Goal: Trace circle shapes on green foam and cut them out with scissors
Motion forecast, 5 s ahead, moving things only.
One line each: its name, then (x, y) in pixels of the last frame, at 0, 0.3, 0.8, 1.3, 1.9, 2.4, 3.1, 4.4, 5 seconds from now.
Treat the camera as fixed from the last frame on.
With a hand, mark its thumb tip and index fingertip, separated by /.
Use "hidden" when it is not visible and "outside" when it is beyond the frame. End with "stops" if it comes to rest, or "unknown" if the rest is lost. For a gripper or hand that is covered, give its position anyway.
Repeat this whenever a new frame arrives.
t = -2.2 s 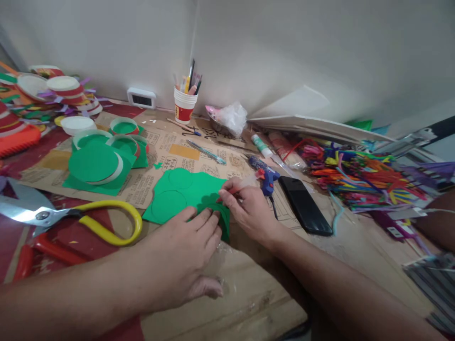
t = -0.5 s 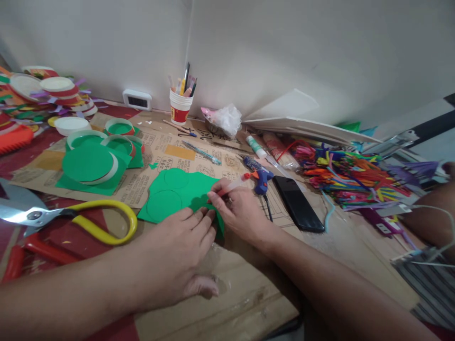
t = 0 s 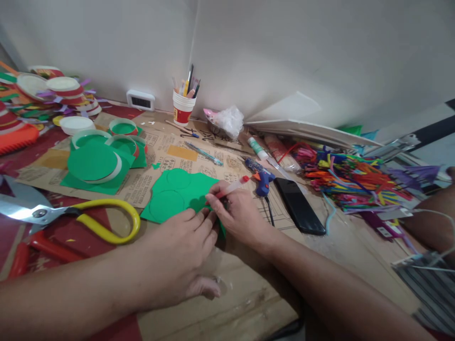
clear pen with red ends: (230, 189) (229, 189) (226, 190) (239, 182) (248, 181) (277, 177) (233, 196) hidden (237, 182)
green foam sheet with traced outlines: (182, 195) (182, 195) (181, 194) (183, 195) (188, 192) (187, 193) (186, 196) (198, 181) (195, 178)
left hand: (224, 292)/(218, 226) (224, 292)/(216, 229) (222, 293)/(219, 228) (225, 292)/(217, 227) (219, 242)/(215, 227) unknown
right hand: (207, 194)/(209, 203) (204, 196)/(207, 206) (202, 197)/(205, 208) (215, 185)/(215, 191) (223, 180)/(221, 185) (266, 167)/(257, 172) (216, 192)/(206, 188) unknown

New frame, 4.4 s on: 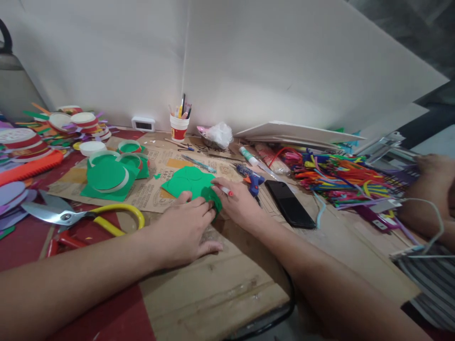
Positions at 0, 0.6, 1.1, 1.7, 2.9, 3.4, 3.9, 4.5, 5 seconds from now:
clear pen with red ends: hidden (226, 183) (225, 184) (224, 185) (222, 187) (221, 186) (234, 177) stops
green foam sheet with traced outlines: (193, 186) (191, 184) (191, 184) (191, 184) (192, 184) (192, 184) (193, 184) (203, 189) (201, 193)
left hand: (226, 246)/(217, 212) (230, 259)/(215, 213) (228, 261)/(215, 213) (227, 259)/(213, 214) (228, 260)/(215, 212) (227, 260)/(215, 212) (229, 254)/(215, 211) (205, 200)/(213, 204) (201, 199)/(212, 203)

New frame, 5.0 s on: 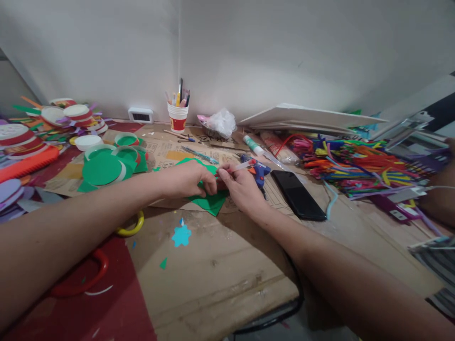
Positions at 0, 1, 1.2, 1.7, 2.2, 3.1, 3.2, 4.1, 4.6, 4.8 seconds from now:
clear pen with red ends: (237, 168) (235, 180) (230, 186) (222, 189) (221, 189) (221, 190) (221, 190) (224, 188) (242, 167) (250, 163)
left hand: (201, 193)/(213, 196) (199, 190)/(205, 198) (202, 192)/(204, 199) (201, 192)/(205, 201) (200, 191)/(202, 201) (199, 191)/(203, 200) (200, 191)/(203, 201) (199, 191)/(204, 200) (203, 200)/(207, 200) (204, 200)/(208, 199)
right hand: (218, 171)/(217, 175) (213, 184)/(211, 193) (206, 189)/(203, 193) (202, 193)/(201, 196) (201, 193)/(200, 198) (202, 196)/(201, 199) (202, 197)/(201, 199) (204, 195)/(205, 204) (237, 162)/(234, 168) (237, 159)/(235, 165)

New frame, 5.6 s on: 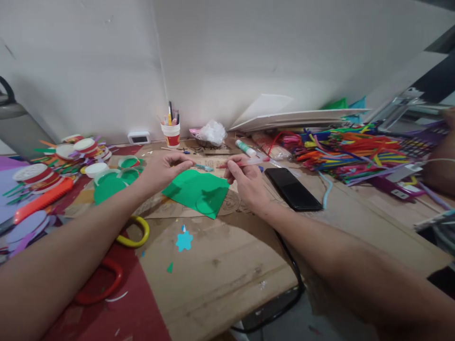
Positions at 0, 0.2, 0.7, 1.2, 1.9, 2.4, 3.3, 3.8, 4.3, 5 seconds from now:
clear pen with red ends: (244, 164) (239, 170) (220, 198) (235, 169) (231, 176) (230, 177) (229, 179) (229, 178) (229, 178) (231, 172)
left hand: (194, 164)/(195, 167) (190, 164)/(190, 169) (191, 176)/(192, 179) (191, 183)/(193, 183) (194, 181)/(196, 180) (182, 169)/(185, 168) (194, 182)/(191, 174) (187, 166)/(187, 167) (189, 168)/(187, 164) (191, 176)/(189, 167)
right hand: (228, 160)/(226, 165) (223, 166)/(218, 168) (205, 201)/(201, 204) (221, 172)/(218, 177) (220, 178)/(216, 181) (219, 179)/(216, 183) (219, 181)/(216, 183) (219, 180)/(216, 183) (219, 180)/(215, 184) (221, 175)/(221, 182)

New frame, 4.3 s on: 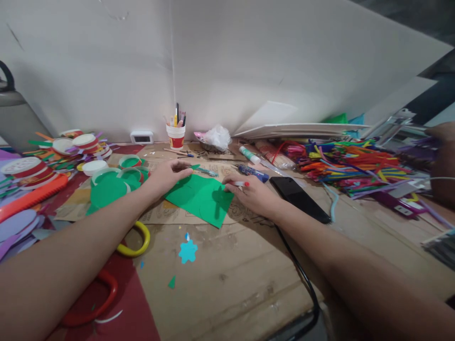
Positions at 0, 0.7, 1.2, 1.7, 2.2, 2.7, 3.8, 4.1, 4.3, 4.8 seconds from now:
clear pen with red ends: (237, 184) (240, 177) (246, 175) (253, 174) (247, 176) (266, 163) (261, 165) stops
green foam sheet with traced outlines: (201, 198) (203, 199) (203, 199) (201, 198) (204, 199) (212, 203) stops
small green foam cutout: (195, 167) (194, 173) (195, 176) (198, 167) (204, 173) (225, 188) stops
green foam circle: hidden (230, 196) (233, 199) (237, 203) (247, 207) stops
left hand: (195, 170)/(192, 167) (196, 179)/(195, 169) (198, 181)/(197, 171) (197, 171)/(194, 163) (202, 178)/(201, 173) (220, 192)/(222, 186) (215, 192)/(216, 195) (217, 194)/(217, 199) stops

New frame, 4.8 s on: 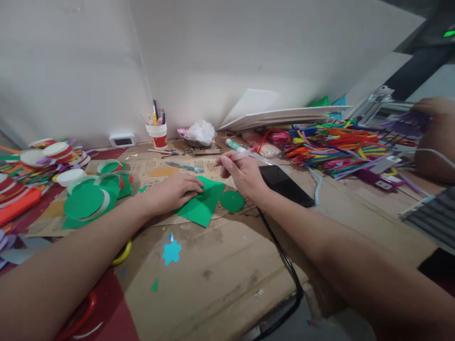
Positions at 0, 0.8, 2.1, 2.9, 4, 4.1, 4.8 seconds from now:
clear pen with red ends: (237, 157) (230, 161) (229, 162) (228, 162) (222, 167) stops
right hand: (222, 155)/(219, 169) (218, 160)/(217, 173) (216, 164)/(219, 178) (216, 165)/(217, 175) (213, 171)/(213, 178) stops

